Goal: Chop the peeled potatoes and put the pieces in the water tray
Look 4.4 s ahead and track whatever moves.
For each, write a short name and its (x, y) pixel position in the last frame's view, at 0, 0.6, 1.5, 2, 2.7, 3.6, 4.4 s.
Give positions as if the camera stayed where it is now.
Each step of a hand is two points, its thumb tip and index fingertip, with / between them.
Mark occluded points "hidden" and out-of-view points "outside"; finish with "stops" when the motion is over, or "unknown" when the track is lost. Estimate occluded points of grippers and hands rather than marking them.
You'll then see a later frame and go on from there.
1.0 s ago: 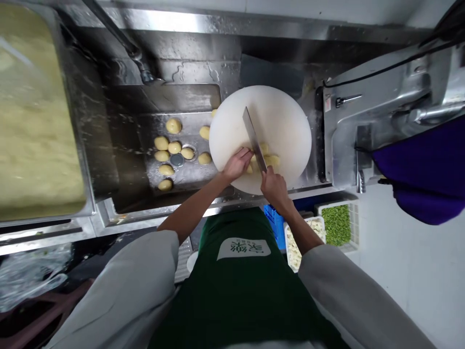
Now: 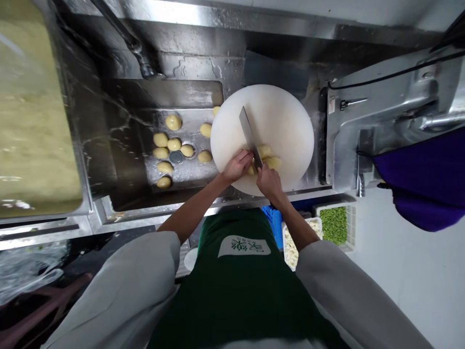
steel cleaver with black handle: (251, 138) (252, 137) (245, 146) (244, 152) (240, 155) (267, 150) (316, 178)
sliced peeled potato: (262, 160) (261, 161) (262, 161) (261, 162) (259, 162) (249, 165) (266, 161)
left hand: (252, 161)/(255, 159) (251, 161)/(253, 160) (241, 167)/(241, 166) (242, 168)/(244, 167) (240, 168)/(243, 167) (255, 183)/(254, 162) (264, 174)/(261, 147)
right hand: (261, 171)/(263, 171) (261, 171)/(262, 172) (255, 174)/(258, 174) (256, 181)/(258, 181) (254, 184)/(257, 184) (273, 169)/(271, 172) (326, 198)/(325, 193)

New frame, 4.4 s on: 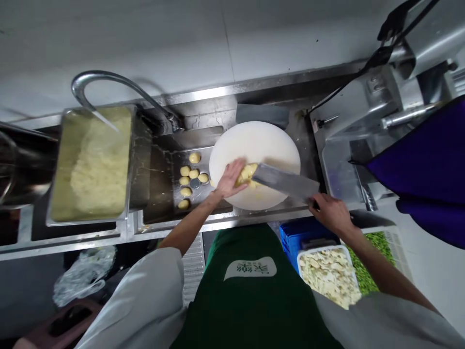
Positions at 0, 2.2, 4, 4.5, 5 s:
steel cleaver with black handle: (288, 183) (130, 180) (250, 167) stops
sliced peeled potato: (247, 174) (85, 152) hidden hidden hidden
left hand: (248, 186)/(244, 164) (93, 152)/(90, 145) unknown
right hand: (311, 206)/(310, 200) (118, 195)/(141, 194) (217, 179)/(224, 176) unknown

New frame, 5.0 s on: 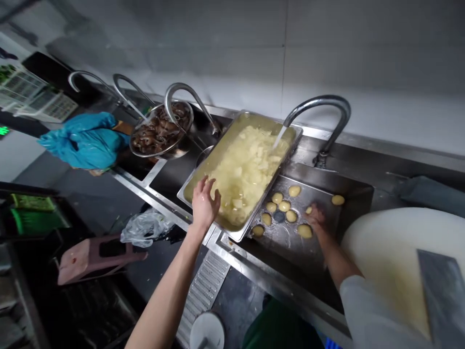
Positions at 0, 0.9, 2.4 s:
steel cleaver with black handle: (445, 299) (463, 329) (406, 303)
peeled yellow potato: (310, 210) (378, 266) (391, 298)
left hand: (218, 192)/(217, 181) (419, 326)/(402, 287) (416, 338)/(409, 323)
right hand: (304, 213)/(311, 209) outside outside

